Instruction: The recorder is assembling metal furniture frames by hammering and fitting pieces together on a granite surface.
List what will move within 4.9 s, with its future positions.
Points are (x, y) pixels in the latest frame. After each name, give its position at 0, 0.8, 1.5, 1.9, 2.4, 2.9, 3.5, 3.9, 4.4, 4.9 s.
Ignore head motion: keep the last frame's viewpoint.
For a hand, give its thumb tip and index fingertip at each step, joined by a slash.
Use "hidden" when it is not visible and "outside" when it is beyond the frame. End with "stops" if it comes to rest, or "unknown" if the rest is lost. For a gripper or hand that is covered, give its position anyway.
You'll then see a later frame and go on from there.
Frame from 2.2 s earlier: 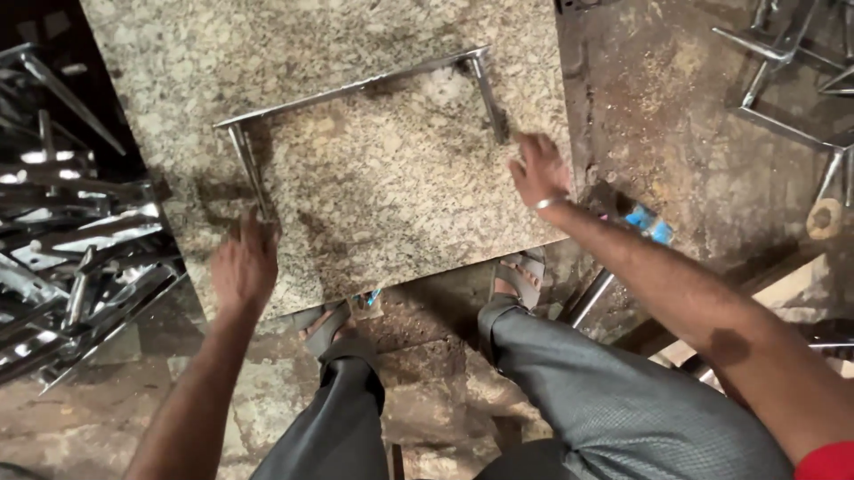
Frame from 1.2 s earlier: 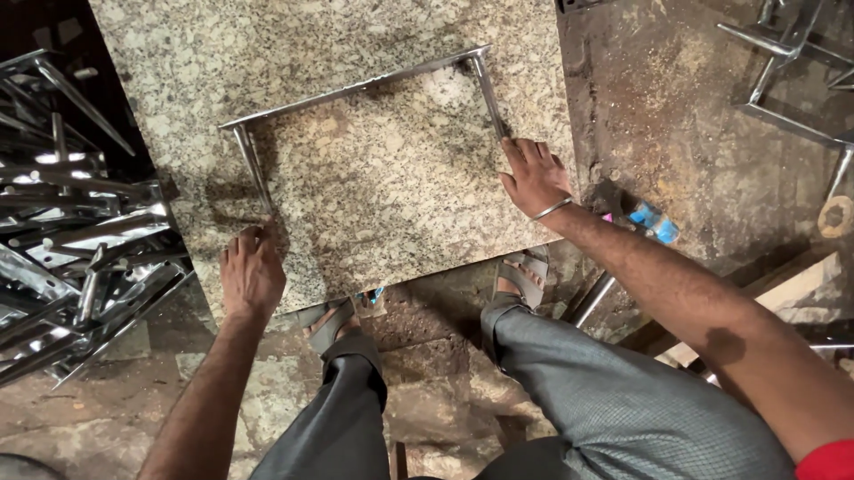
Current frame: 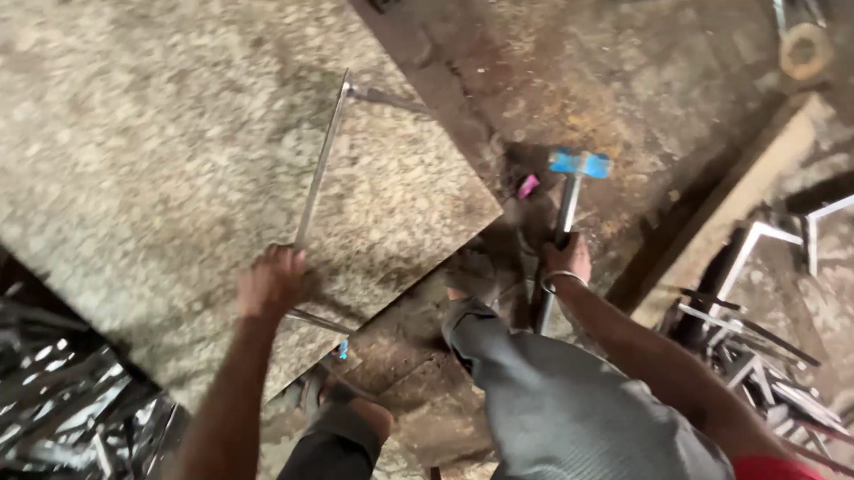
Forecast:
long U-shaped chrome frame: (318, 187) (471, 171) (388, 155) (269, 281) (278, 248) (276, 225) (252, 208) (248, 229) stops
blue-headed hammer with steel handle: (566, 224) (620, 98) (568, 211) (568, 250) stops
left hand: (302, 255)/(287, 256) (465, 198)/(463, 229) (369, 227)/(350, 242) (242, 347)/(250, 327) (238, 322)/(233, 319) (254, 347)/(256, 350) (243, 360)/(221, 353) (244, 394)/(230, 364) (250, 393)/(232, 367) (258, 390)/(240, 366)
right hand: (548, 244)/(565, 243) (598, 117)/(584, 130) (561, 228)/(576, 214) (477, 255)/(488, 223) (412, 273)/(390, 236) (422, 203)/(427, 186) (419, 202)/(413, 173) (414, 235)/(397, 202) (412, 229)/(395, 195) (414, 228)/(395, 196)

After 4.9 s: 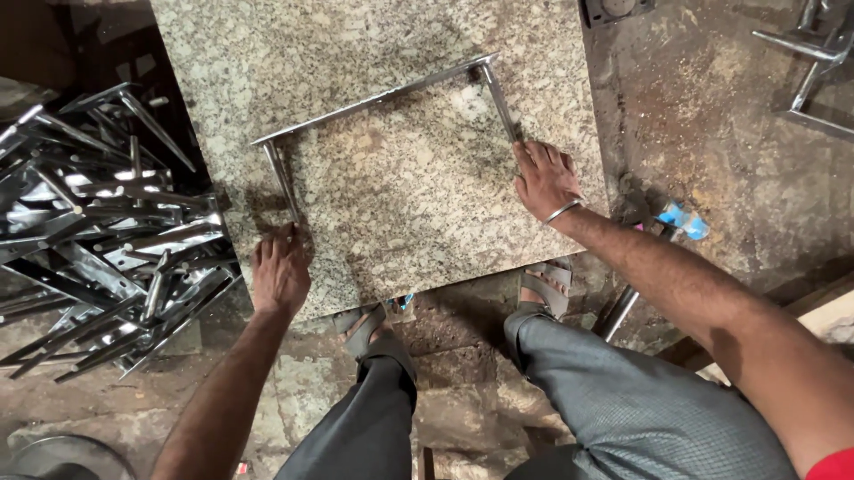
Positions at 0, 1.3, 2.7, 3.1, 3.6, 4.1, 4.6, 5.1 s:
long U-shaped chrome frame: (374, 100) (396, 176) (394, 178) (383, 199) (827, 60) outside stops
left hand: (304, 255)/(299, 225) (259, 164)/(254, 183) (257, 173)/(262, 140) (263, 176)/(237, 145) (241, 170)/(191, 124) (64, 35)/outside (229, 162)/(199, 101) (264, 259)/(242, 204)
right hand: (518, 178)/(519, 140) (524, 83)/(543, 82) (487, 97)/(477, 74) (388, 210)/(392, 199) (852, 68)/outside outside (638, 103)/(644, 48) (685, 120)/(729, 38)

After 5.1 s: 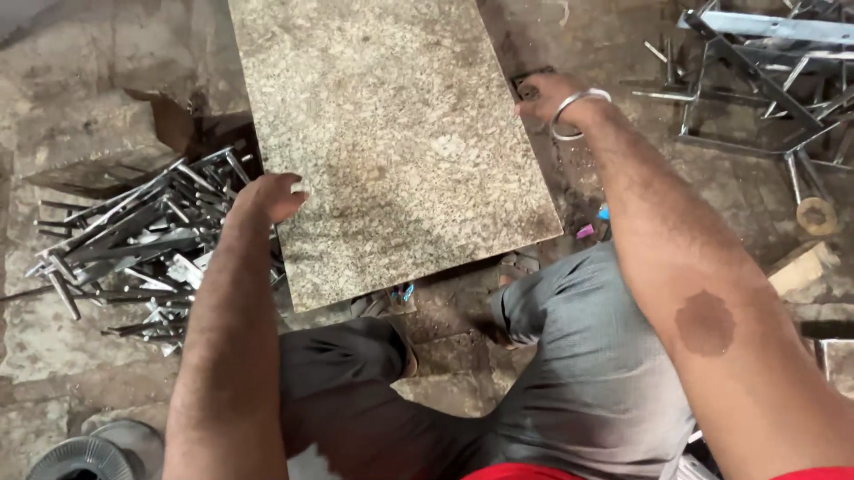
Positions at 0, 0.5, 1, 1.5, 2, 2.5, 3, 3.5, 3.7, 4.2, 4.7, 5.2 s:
shorter U-shaped chrome frame: hidden hidden hidden hidden hidden (81, 277) (81, 277) (81, 277) (86, 271) (39, 270) outside (238, 174)
left hand: (305, 198)/(298, 177) (306, 202)/(301, 184) (298, 208)/(299, 188) (299, 204)/(295, 185) (284, 199)/(281, 176) (153, 270)/(148, 271) (181, 277)/(174, 278) (182, 233)/(188, 242) (195, 227)/(200, 240) (112, 279)/(140, 285) (162, 277)/(183, 290) (251, 261)/(273, 280)
right hand: (514, 112)/(527, 81) (495, 139)/(501, 120) (489, 139)/(495, 119) (495, 130)/(501, 114) (504, 131)/(505, 112) (488, 209)/(479, 199) (476, 280)/(444, 259) (470, 283)/(447, 251) (471, 283)/(446, 249) (477, 289)/(445, 255) (468, 286)/(443, 257) (431, 202)/(419, 222)

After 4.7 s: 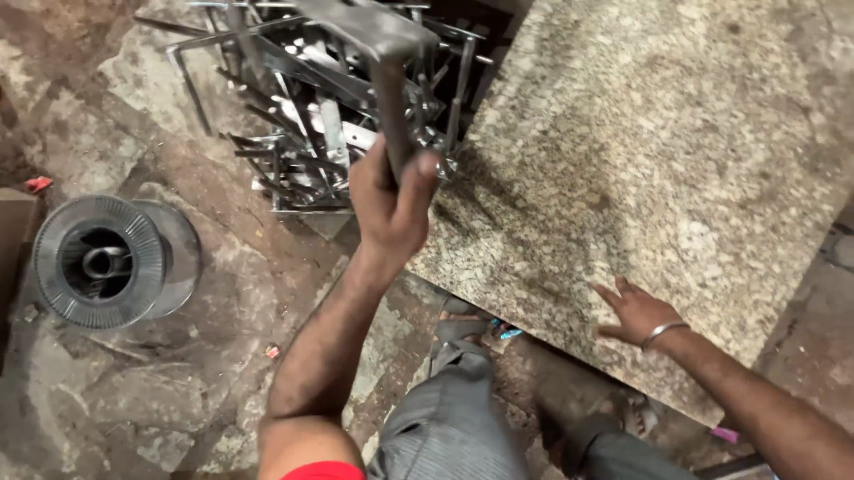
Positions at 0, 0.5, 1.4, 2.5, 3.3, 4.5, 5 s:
shorter U-shaped chrome frame: (340, 19) (732, 169) (626, 216) (617, 193) (635, 189) (649, 199) (696, 223)
left hand: (414, 154)/(406, 172) (520, 219)/(513, 251) (510, 224)/(505, 242) (585, 279)/(582, 260) (494, 262)/(504, 240) (495, 257)/(499, 251) (530, 190)/(530, 166)
right hand: (598, 334)/(595, 282) (668, 244)/(618, 241) (649, 277)/(650, 289) (644, 261)/(652, 252) (640, 331)/(641, 290) (644, 339)/(651, 300) (674, 455)/(698, 457)

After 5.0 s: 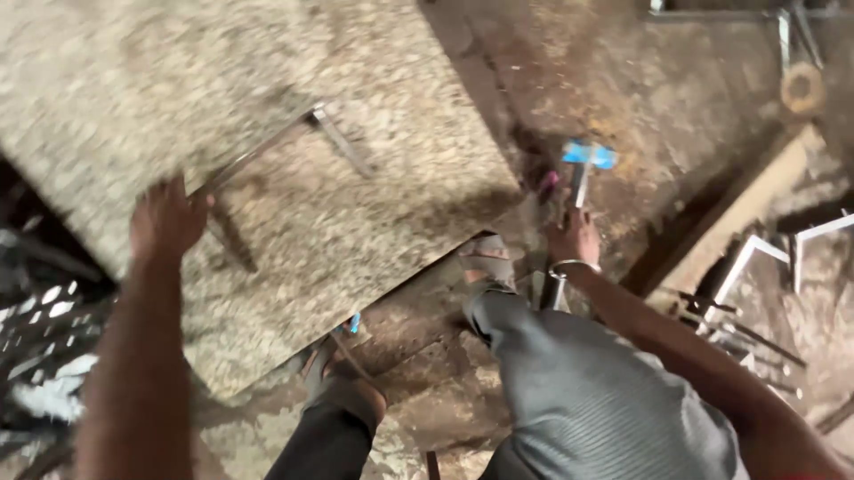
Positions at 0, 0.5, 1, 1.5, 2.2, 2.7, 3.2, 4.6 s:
blue-headed hammer with steel handle: (575, 211) (564, 214) (631, 188) (606, 148) (574, 206) (549, 175) stops
shorter U-shaped chrome frame: (254, 151) (404, 136) (508, 180) (494, 179) (373, 114) (261, 180) (262, 139) (249, 117)
left hand: (212, 200)/(188, 179) (407, 184)/(407, 187) (519, 208)/(510, 224) (504, 208)/(499, 232) (370, 163)/(350, 181) (241, 230)/(239, 235) (213, 227)/(209, 244) (247, 270)/(243, 254)
right hand: (544, 223)/(560, 203) (545, 236)/(563, 233) (617, 198)/(610, 214) (586, 163)/(577, 183) (553, 230)/(571, 217) (527, 150)/(519, 110) (374, 158)/(367, 131) (378, 186)/(373, 146)

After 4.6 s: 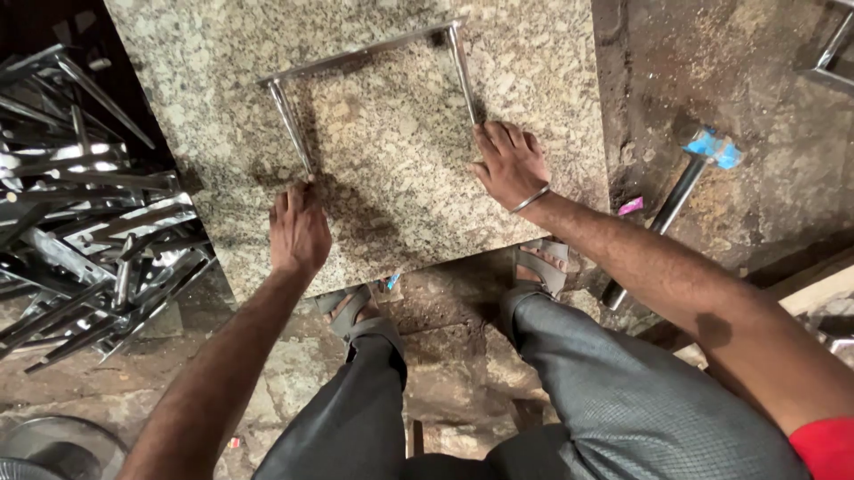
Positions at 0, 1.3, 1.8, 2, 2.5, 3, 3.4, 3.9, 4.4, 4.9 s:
blue-headed hammer with steel handle: (677, 200) (666, 211) (724, 212) (751, 194) (756, 196) (637, 224) (629, 208) stops
shorter U-shaped chrome frame: (363, 52) (431, 116) (593, 173) (581, 181) (578, 184) (545, 125) (368, 127) (346, 94) (344, 55) (322, 51)
left hand: (315, 212)/(312, 192) (413, 176)/(392, 184) (583, 217)/(568, 241) (575, 226)/(561, 239) (571, 225)/(558, 243) (508, 183)/(494, 169) (308, 177)/(306, 176) (245, 154)/(220, 140) (285, 175)/(272, 180) (271, 217)/(271, 179)
right hand: (470, 167)/(480, 124) (634, 225)/(660, 228) (700, 215)/(696, 227) (729, 197)/(713, 210) (723, 200)/(700, 214) (616, 236)/(634, 236) (517, 136)/(525, 104) (463, 161)/(464, 116) (451, 131)/(466, 122) (449, 169)/(448, 123)

